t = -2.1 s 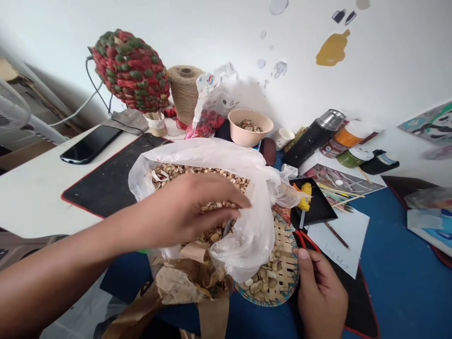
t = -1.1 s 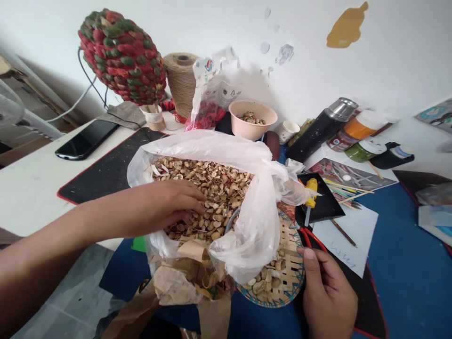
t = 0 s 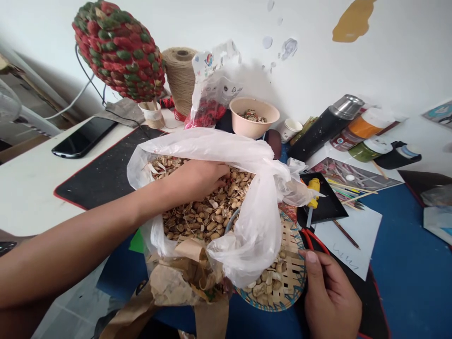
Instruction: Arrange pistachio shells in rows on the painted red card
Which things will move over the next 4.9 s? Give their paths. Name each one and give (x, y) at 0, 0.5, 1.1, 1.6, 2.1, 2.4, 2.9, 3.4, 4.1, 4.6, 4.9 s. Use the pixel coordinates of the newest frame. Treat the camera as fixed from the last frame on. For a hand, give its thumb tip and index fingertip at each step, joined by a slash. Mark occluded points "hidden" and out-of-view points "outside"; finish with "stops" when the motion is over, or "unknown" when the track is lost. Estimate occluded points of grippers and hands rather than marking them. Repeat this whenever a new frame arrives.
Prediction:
pistachio shell: hidden hidden (235, 173) (253, 199) hidden hidden hidden hidden hidden hidden hidden
left hand: (220, 182)/(223, 181) (221, 176)/(218, 183) (234, 172)/(239, 174) (253, 200)/(252, 202) (223, 204)/(233, 212) (228, 216)/(241, 218) (204, 177)/(211, 182) (225, 161)/(234, 155) (232, 198)/(233, 199) (215, 186)/(218, 188) (203, 178)/(209, 181)

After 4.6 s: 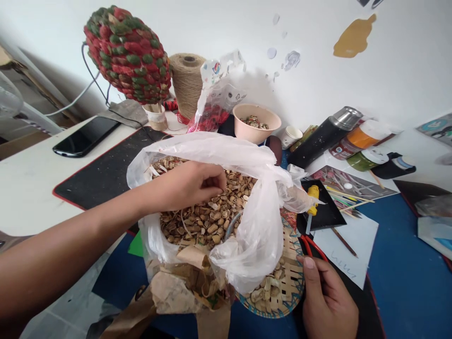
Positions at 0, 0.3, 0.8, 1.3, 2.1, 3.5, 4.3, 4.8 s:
left hand: (218, 190)/(221, 192) (206, 182)/(212, 186) (209, 176)/(215, 176) (210, 207)/(207, 212) (230, 195)/(233, 201) (228, 198)/(243, 198) (215, 219)/(217, 226) (219, 180)/(229, 178)

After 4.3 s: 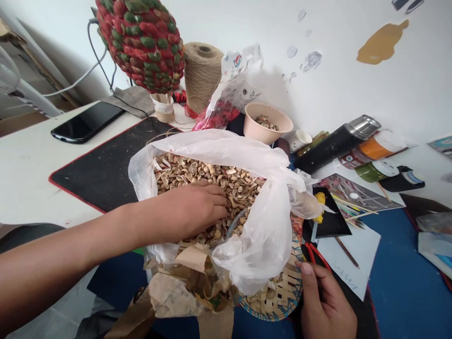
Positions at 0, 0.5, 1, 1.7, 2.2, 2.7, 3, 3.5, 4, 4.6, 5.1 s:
left hand: (221, 220)/(222, 228) (228, 180)/(237, 179) (226, 205)/(230, 210) (207, 246)/(218, 257) (220, 187)/(234, 186) (235, 198)/(236, 204) (241, 199)/(242, 203) (231, 186)/(232, 190) (226, 184)/(232, 189) (221, 202)/(218, 207) (218, 193)/(216, 198)

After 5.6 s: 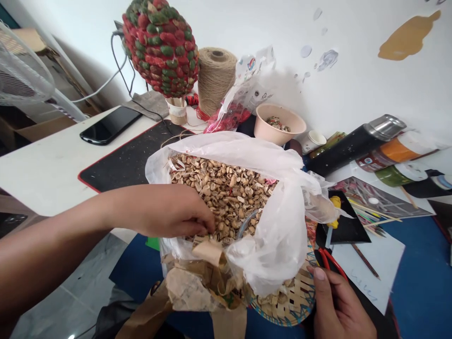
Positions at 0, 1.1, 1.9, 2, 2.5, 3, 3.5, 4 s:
left hand: (201, 227)/(209, 244) (189, 308)/(210, 276) (222, 191)/(226, 194) (219, 189)/(222, 192) (222, 190)/(220, 190) (290, 217)/(296, 211) (230, 218)/(234, 229) (290, 252)/(299, 271)

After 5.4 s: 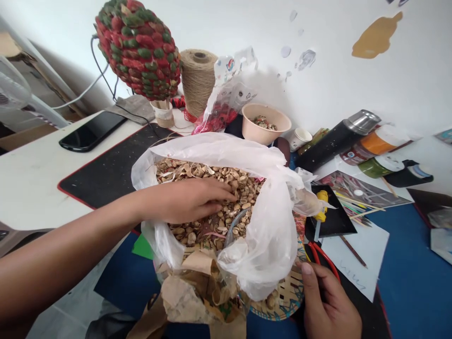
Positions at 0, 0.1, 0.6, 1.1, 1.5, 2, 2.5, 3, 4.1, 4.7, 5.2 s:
round woven tray with blue rim: (272, 273) (272, 273) (272, 274) (271, 272) (272, 272) (272, 274) (273, 274) (269, 272) (265, 265) (268, 270) (268, 270)
left hand: (221, 206)/(238, 207) (223, 197)/(240, 191) (210, 186)/(220, 174) (211, 241)/(213, 254) (216, 193)/(228, 191) (209, 187)/(216, 184) (228, 201)/(225, 206) (226, 199)/(224, 206) (274, 224)/(279, 219) (216, 209)/(228, 215) (202, 183)/(211, 175)

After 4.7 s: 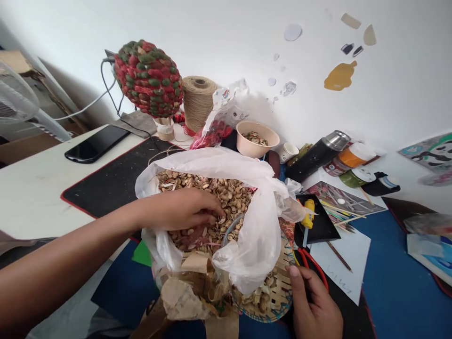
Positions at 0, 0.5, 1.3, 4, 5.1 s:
left hand: (212, 217)/(224, 223) (199, 193)/(208, 185) (206, 190)/(211, 189) (207, 203)/(222, 193) (171, 147)/(171, 154)

